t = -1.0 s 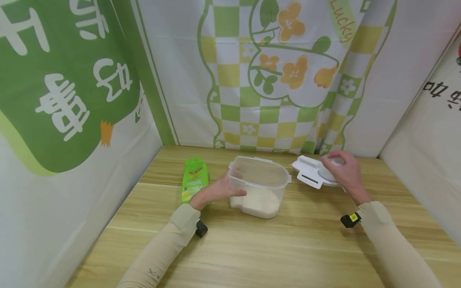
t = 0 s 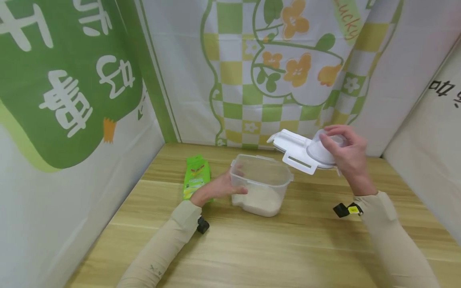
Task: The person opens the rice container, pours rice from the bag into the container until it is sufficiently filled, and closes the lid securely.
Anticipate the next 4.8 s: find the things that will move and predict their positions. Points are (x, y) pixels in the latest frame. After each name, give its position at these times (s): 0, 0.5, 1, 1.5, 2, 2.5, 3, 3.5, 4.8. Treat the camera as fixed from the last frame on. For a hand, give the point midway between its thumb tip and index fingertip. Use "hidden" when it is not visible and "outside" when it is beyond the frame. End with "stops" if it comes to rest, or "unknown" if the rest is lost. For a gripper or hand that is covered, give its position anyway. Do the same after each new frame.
clear plastic rice container: (261, 186) (266, 187) (269, 188) stops
white lid with measuring cup: (303, 150) (285, 155) (271, 163) (270, 165) (270, 166) (270, 165) stops
left hand: (238, 176) (244, 175) (249, 173) (247, 171) (236, 163) (239, 159) (249, 165) (254, 170) (254, 174)
right hand: (315, 137) (299, 140) (283, 148) (280, 151) (280, 154) (282, 154) (287, 159) (287, 173) (278, 175)

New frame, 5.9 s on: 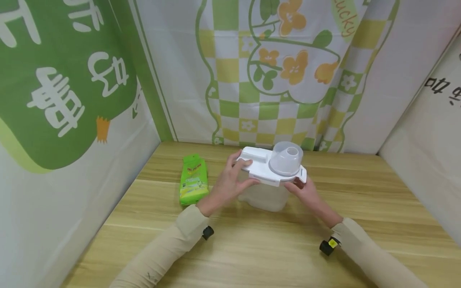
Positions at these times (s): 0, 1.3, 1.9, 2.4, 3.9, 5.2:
left hand: (249, 172) (245, 164) (243, 162) (241, 168) (251, 178) (250, 174)
right hand: (280, 174) (280, 174) (272, 179) (270, 178) stops

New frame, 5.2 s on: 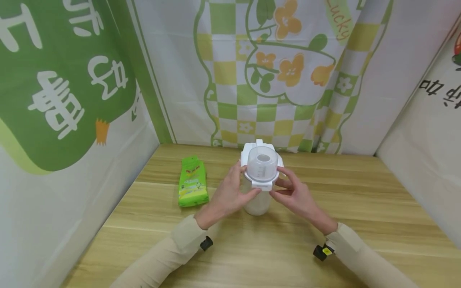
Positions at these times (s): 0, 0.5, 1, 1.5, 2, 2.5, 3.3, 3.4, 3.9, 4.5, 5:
clear plastic rice container: (257, 194) (256, 196) (255, 195) (256, 197) (256, 197) (258, 190) (258, 185) stops
left hand: (247, 175) (251, 175) (247, 176) (243, 176) (240, 177) (233, 167) (238, 164) stops
right hand: (266, 180) (265, 181) (266, 182) (274, 177) (278, 173) (273, 171) (269, 170) stops

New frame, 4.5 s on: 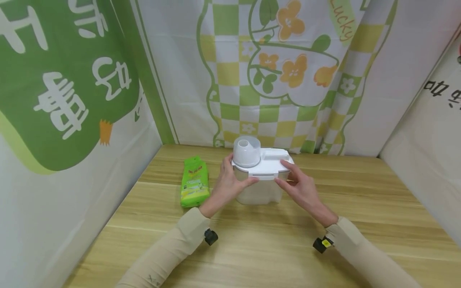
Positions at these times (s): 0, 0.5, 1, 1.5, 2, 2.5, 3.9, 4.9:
left hand: (239, 165) (239, 164) (239, 163) (241, 162) (240, 164) (238, 164) (258, 170) (257, 173)
right hand: (271, 171) (270, 170) (270, 169) (270, 169) (281, 173) (285, 159) (269, 177) (266, 177)

